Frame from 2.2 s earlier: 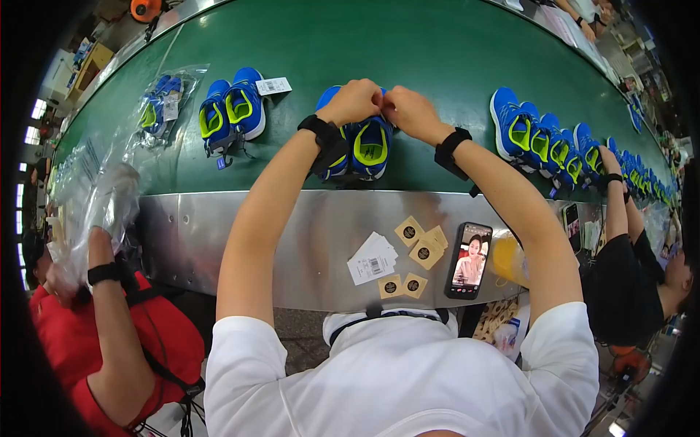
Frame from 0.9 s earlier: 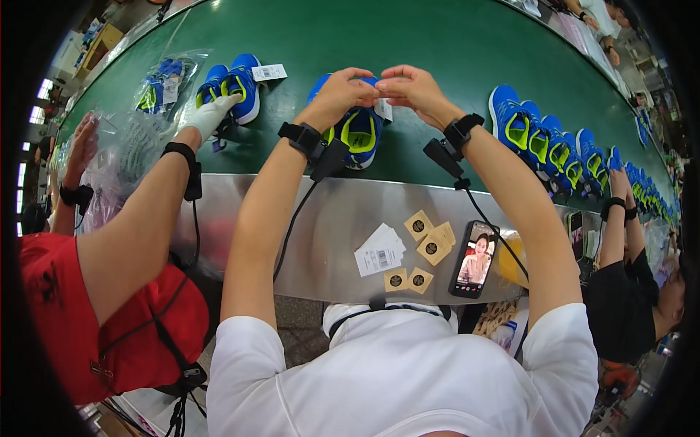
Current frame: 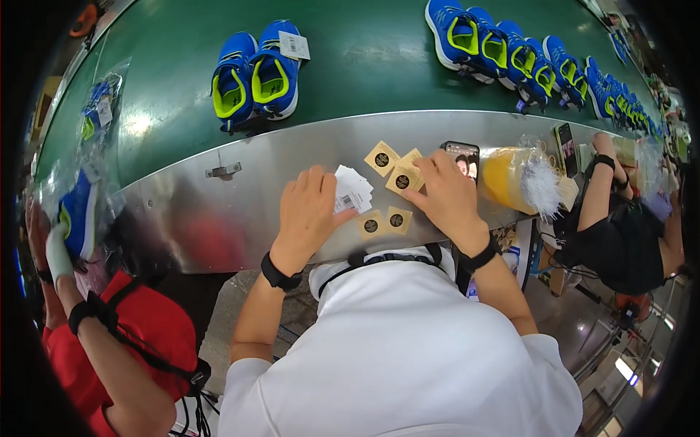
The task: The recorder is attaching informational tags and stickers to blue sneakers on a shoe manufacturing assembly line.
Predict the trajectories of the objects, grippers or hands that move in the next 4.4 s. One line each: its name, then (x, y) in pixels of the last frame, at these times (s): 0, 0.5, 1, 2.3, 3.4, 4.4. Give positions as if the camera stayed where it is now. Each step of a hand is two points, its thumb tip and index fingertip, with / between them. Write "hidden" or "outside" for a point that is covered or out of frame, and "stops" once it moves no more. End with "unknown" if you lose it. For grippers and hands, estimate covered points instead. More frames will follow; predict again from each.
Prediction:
white barcode hang tag: hidden (328, 188) (428, 208) hidden (542, 171) (553, 124)
brown and green hang tag: (406, 180) (408, 176) (434, 184) hidden (553, 151) (557, 123)
thin plastic tag fastener: hidden hidden hidden (570, 224) (574, 161) hidden
left hand: (350, 204)/(335, 186) (322, 179)/(328, 180) (417, 199)/(414, 182) (525, 211)/(538, 210) (539, 165)/(538, 152) (542, 140)/(551, 130)
right hand: (412, 188)/(420, 167) (416, 185)/(425, 187) (446, 196)/(448, 184) (586, 230)/(593, 226) (580, 188)/(581, 170) (566, 129)/(564, 107)

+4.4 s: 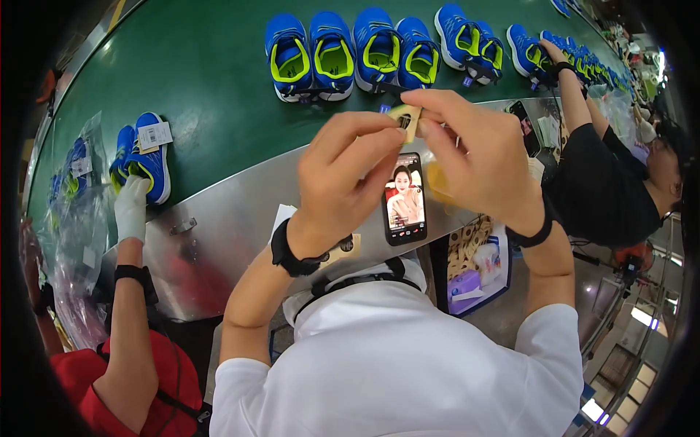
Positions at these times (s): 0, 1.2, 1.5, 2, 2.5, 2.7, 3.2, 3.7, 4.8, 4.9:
white barcode hang tag: (402, 122) (295, 69) (284, 74) (277, 71) (269, 69) (268, 65) (265, 69) (241, 71) (209, 86) (209, 86)
left hand: (394, 149)/(396, 136) (255, 64)/(249, 62) (256, 68)/(262, 66) (268, 56)/(269, 51) (232, 42)/(243, 37) (221, 42)/(233, 39) (204, 46)/(215, 41) (220, 48)/(227, 38) (224, 87)/(211, 79) (266, 161)/(246, 135)
right hand: (435, 120)/(415, 90) (290, 67)/(286, 66) (277, 62)/(274, 61) (272, 54)/(275, 53) (272, 23)/(269, 26) (276, 23)/(273, 22) (266, 65)/(266, 58) (241, 39)/(239, 42) (218, 31)/(225, 22) (218, 55)/(220, 38)

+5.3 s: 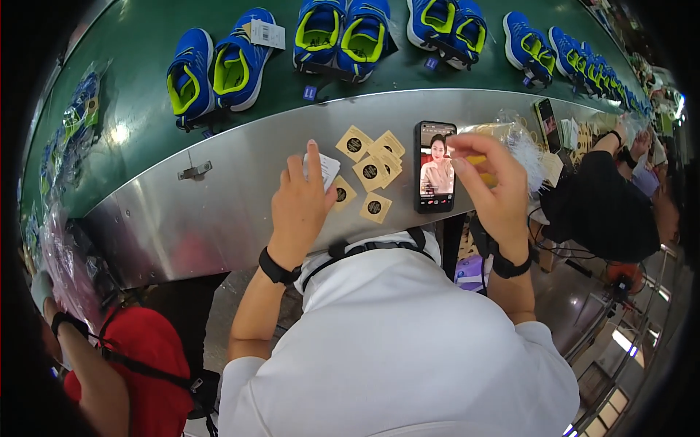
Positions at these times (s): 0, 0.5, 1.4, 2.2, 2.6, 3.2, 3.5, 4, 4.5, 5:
white barcode hang tag: (325, 170) (315, 162) (317, 178) (373, 192) (372, 189) (443, 164) (480, 152) (536, 135) (560, 144) (566, 141)
brown and green hang tag: hidden hidden (382, 170) (390, 172) (380, 168) hidden hidden hidden (564, 130) (569, 130)
thin plastic tag fastener: hidden hidden hidden hidden hidden (555, 172) (559, 163) (567, 148) (574, 130) (576, 128)
left hand: (329, 188)/(312, 143) (330, 170)/(299, 136) (308, 164)/(306, 163) (367, 175)/(365, 171) (369, 172)/(365, 162) (508, 197)/(521, 194) (526, 202)/(528, 195) (534, 118)/(530, 105) (554, 137)/(550, 121) (563, 136)/(558, 122)
right hand: (458, 162)/(456, 139) (374, 233)/(372, 220) (380, 175)/(381, 162) (401, 174)/(396, 165) (511, 187)/(524, 178) (557, 183)/(561, 172) (624, 249)/(618, 227) (588, 154)/(595, 126) (571, 145)/(581, 112) (572, 144)/(581, 113)

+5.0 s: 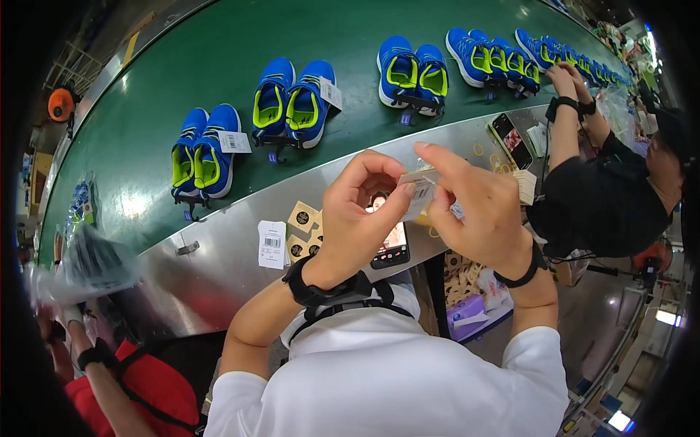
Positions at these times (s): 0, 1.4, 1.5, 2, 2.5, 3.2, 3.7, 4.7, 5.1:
white barcode hang tag: (417, 193) (451, 138) (452, 135) hidden hidden (433, 79) (424, 74) (405, 63) (397, 66)
brown and green hang tag: (419, 175) (472, 126) (488, 112) hidden hidden hidden hidden hidden hidden
pair of blue sneakers: (412, 76) (412, 76) (412, 76) (405, 75) (311, 62) (255, 82) stops
pair of blue sneakers: (476, 58) (476, 58) (476, 58) (484, 57) (392, 73) (386, 83) (380, 79) (361, 79) (361, 79)
left hand: (411, 188)/(400, 170) (464, 156)/(471, 133) (451, 133)/(455, 107) (427, 118)/(420, 104) (345, 85)/(336, 73) (400, 54)/(403, 54) (403, 49)/(403, 47) (403, 37)/(393, 24) (392, 42)/(385, 34)
right hand: (444, 187)/(421, 146) (480, 108)/(476, 102) (489, 80)/(485, 75) (487, 70)/(498, 71) (403, 90)/(414, 86) (430, 58)/(426, 55) (409, 46)/(405, 40) (408, 33)/(403, 27) (396, 39)/(390, 32)

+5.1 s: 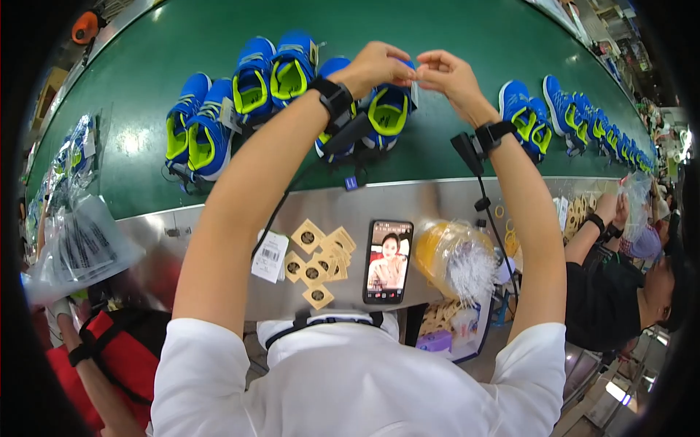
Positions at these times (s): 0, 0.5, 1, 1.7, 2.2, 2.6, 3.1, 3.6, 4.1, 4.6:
white barcode hang tag: (413, 95) (386, 85) stops
white barcode hang tag: (269, 256) (269, 256) (269, 256) (269, 256) (269, 256) (287, 251) (307, 281) (318, 277) (328, 279) hidden
brown and green hang tag: hidden hidden hidden hidden hidden (340, 252) (342, 251) (346, 258) (353, 258) (361, 258)
left hand: (415, 72)/(409, 60) (412, 80)/(425, 50) (460, 316)/(519, 279) (475, 297)/(504, 263) (284, 228)/(268, 222) (289, 227)/(278, 226) (304, 248)/(307, 244) (323, 241)/(322, 230) (336, 246)/(336, 238) (349, 261)/(355, 256)
right hand: (420, 70)/(416, 59) (441, 80)/(442, 61) (498, 287)/(499, 274) (550, 341)/(546, 334) (335, 283)/(349, 275) (335, 262)/(346, 256) (337, 261)/(344, 269) (365, 252)/(363, 231) (360, 256)/(360, 235) (374, 254)/(368, 245)

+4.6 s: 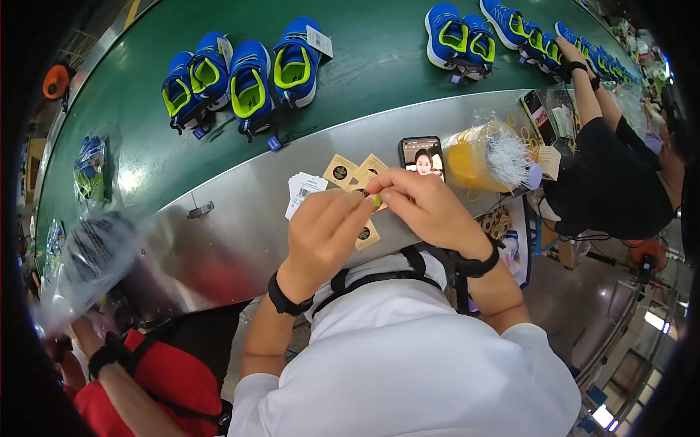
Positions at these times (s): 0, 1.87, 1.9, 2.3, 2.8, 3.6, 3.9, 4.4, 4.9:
white barcode hang tag: hidden hidden hidden hidden hidden (453, 41) (447, 40) (431, 31) hidden
brown and green hang tag: (373, 201) hidden hidden hidden hidden (442, 53) (438, 52) hidden hidden
pair of blue sneakers: (459, 42) (344, 44) (342, 45) (330, 34) (310, 38) (274, 44) stops
pair of blue sneakers: (509, 24) (473, 38) (459, 39) (420, 40) (408, 42) (403, 49) (403, 48) (391, 46) (387, 48)
left hand: (360, 209)/(364, 200) (355, 45)/(347, 38) (353, 44)/(346, 37) (362, 54)/(355, 42) (330, 64)/(334, 47) (413, 23)/(412, 25) (415, 24)/(410, 26) (406, 20)/(403, 19) outside
right hand: (387, 192)/(377, 185) (478, 43)/(488, 46) (469, 42)/(479, 46) (432, 56)/(448, 58) (419, 55)/(436, 59) (436, 20)/(433, 19) (435, 24)/(426, 20) (417, 21)/(414, 19) outside

